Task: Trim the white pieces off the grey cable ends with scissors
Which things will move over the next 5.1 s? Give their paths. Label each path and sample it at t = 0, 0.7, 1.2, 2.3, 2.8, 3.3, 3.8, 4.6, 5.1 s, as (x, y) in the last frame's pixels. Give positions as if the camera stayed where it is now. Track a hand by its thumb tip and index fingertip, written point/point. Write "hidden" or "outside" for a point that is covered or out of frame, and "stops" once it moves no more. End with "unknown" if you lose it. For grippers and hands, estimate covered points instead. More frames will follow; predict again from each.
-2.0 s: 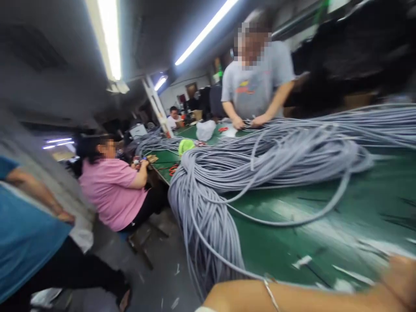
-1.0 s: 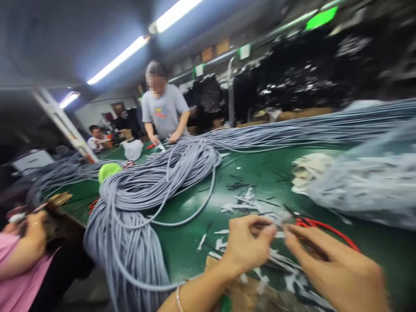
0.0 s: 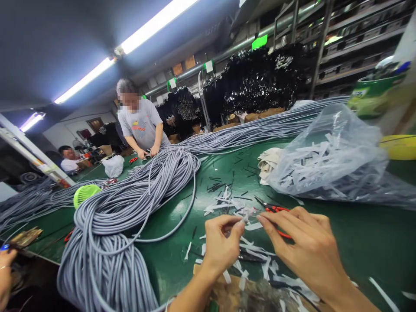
grey cable: (235, 224) (237, 224) (239, 225) (240, 226) (238, 224) (237, 222) (237, 223) (241, 228) (248, 230)
left hand: (243, 221)/(247, 221) (242, 223)/(247, 222) (246, 226)/(250, 225) (249, 225)/(246, 224) (247, 213)/(252, 229) (251, 219)/(247, 224) (250, 218)/(243, 210) (250, 210)/(253, 214) (256, 205)/(255, 222)
right hand: (263, 216)/(259, 219) (260, 216)/(257, 222) (251, 219)/(252, 231) (247, 221)/(248, 222) (247, 225)/(249, 231) (245, 220)/(244, 215) (245, 221)/(243, 223) (246, 226)/(250, 231) (258, 212)/(257, 214)

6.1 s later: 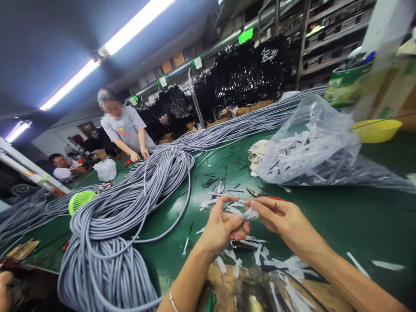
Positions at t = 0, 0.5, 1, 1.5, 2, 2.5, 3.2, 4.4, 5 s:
grey cable: (242, 218) (231, 210) (234, 212) (234, 210) (236, 216) (234, 212) (236, 213) (240, 218) (229, 207)
thin black tube: (266, 222) (274, 228) (271, 218) (268, 209) (256, 215) (259, 218) (260, 222) (261, 215) hidden
left hand: (246, 216)/(235, 202) (242, 211)/(232, 201) (239, 212)/(237, 191) (242, 212)/(231, 196) (247, 217)/(234, 202) (242, 211)/(235, 200) (245, 212)/(242, 205) (240, 220)/(251, 224) (234, 208)/(236, 202)
right hand: (248, 203)/(241, 207) (245, 211)/(248, 220) (239, 204)/(240, 210) (248, 200)/(250, 200) (251, 208)/(245, 212) (240, 212)/(246, 219) (240, 210)/(246, 220) (254, 207)/(254, 221) (260, 211)/(269, 220)

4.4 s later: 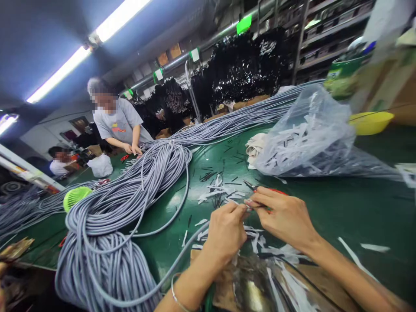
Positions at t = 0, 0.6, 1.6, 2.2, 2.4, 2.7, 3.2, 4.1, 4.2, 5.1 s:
red-handled scissors: (269, 192) (269, 192) (267, 215) (272, 202) (267, 201) (262, 202) (277, 196) (264, 196) (265, 201) (259, 203)
grey cable: (239, 210) (228, 199) (233, 207) (235, 204) (236, 210) (230, 201) (229, 199) (233, 204) (234, 205) (229, 219)
left hand: (238, 212)/(249, 215) (233, 200)/(235, 194) (228, 211)/(242, 221) (239, 201)/(235, 187) (250, 204)/(246, 192) (234, 192)/(238, 196) (238, 195)/(232, 192) (243, 202)/(232, 200) (244, 201)/(235, 199) (241, 197)/(230, 201)
right hand: (253, 199)/(252, 212) (258, 202)/(266, 211) (242, 212)/(256, 214) (245, 200)/(259, 202) (242, 200)/(254, 203) (238, 203)/(251, 202) (245, 194)/(257, 193) (241, 201)/(252, 198) (242, 202)/(254, 201) (237, 204)/(248, 205)

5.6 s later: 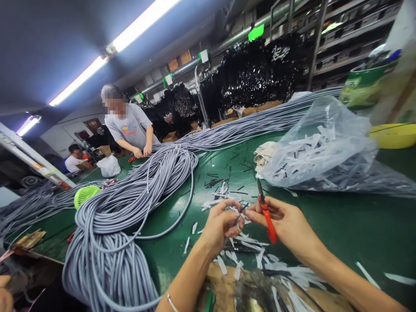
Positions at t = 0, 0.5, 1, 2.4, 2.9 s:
red-handled scissors: (265, 211) (266, 212) (261, 227) (268, 224) (281, 223)
grey cable: (237, 218) (240, 225) (222, 211) (232, 221) (239, 245)
left hand: (245, 211)/(238, 208) (249, 222)/(249, 224) (234, 212)/(234, 223) (246, 225)/(219, 217) (245, 254)/(243, 242)
right hand: (243, 215)/(252, 212) (245, 216)/(257, 215) (238, 215)/(258, 225) (245, 218)/(259, 228) (248, 219)/(266, 222)

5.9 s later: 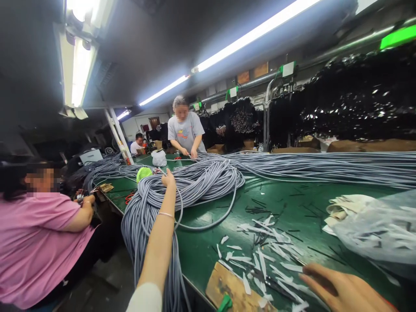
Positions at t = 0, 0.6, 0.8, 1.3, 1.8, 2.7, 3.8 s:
grey cable: hidden (248, 205) (264, 219) (262, 226) (283, 241) (283, 241) (288, 251)
thin black tube: hidden hidden hidden (295, 279) (320, 252) (313, 255) hidden
left hand: (178, 170)/(175, 171) (249, 206)/(251, 204) (262, 221)/(269, 219) (265, 226)/(274, 227) (286, 241)/(298, 257) (288, 242)/(297, 241) (292, 251)/(305, 264)
right hand: (303, 270)/(303, 280) (293, 282)/(292, 296) (277, 284)/(268, 281) outside (320, 241)/(313, 246) (308, 247)/(302, 267) (306, 253)/(296, 259)

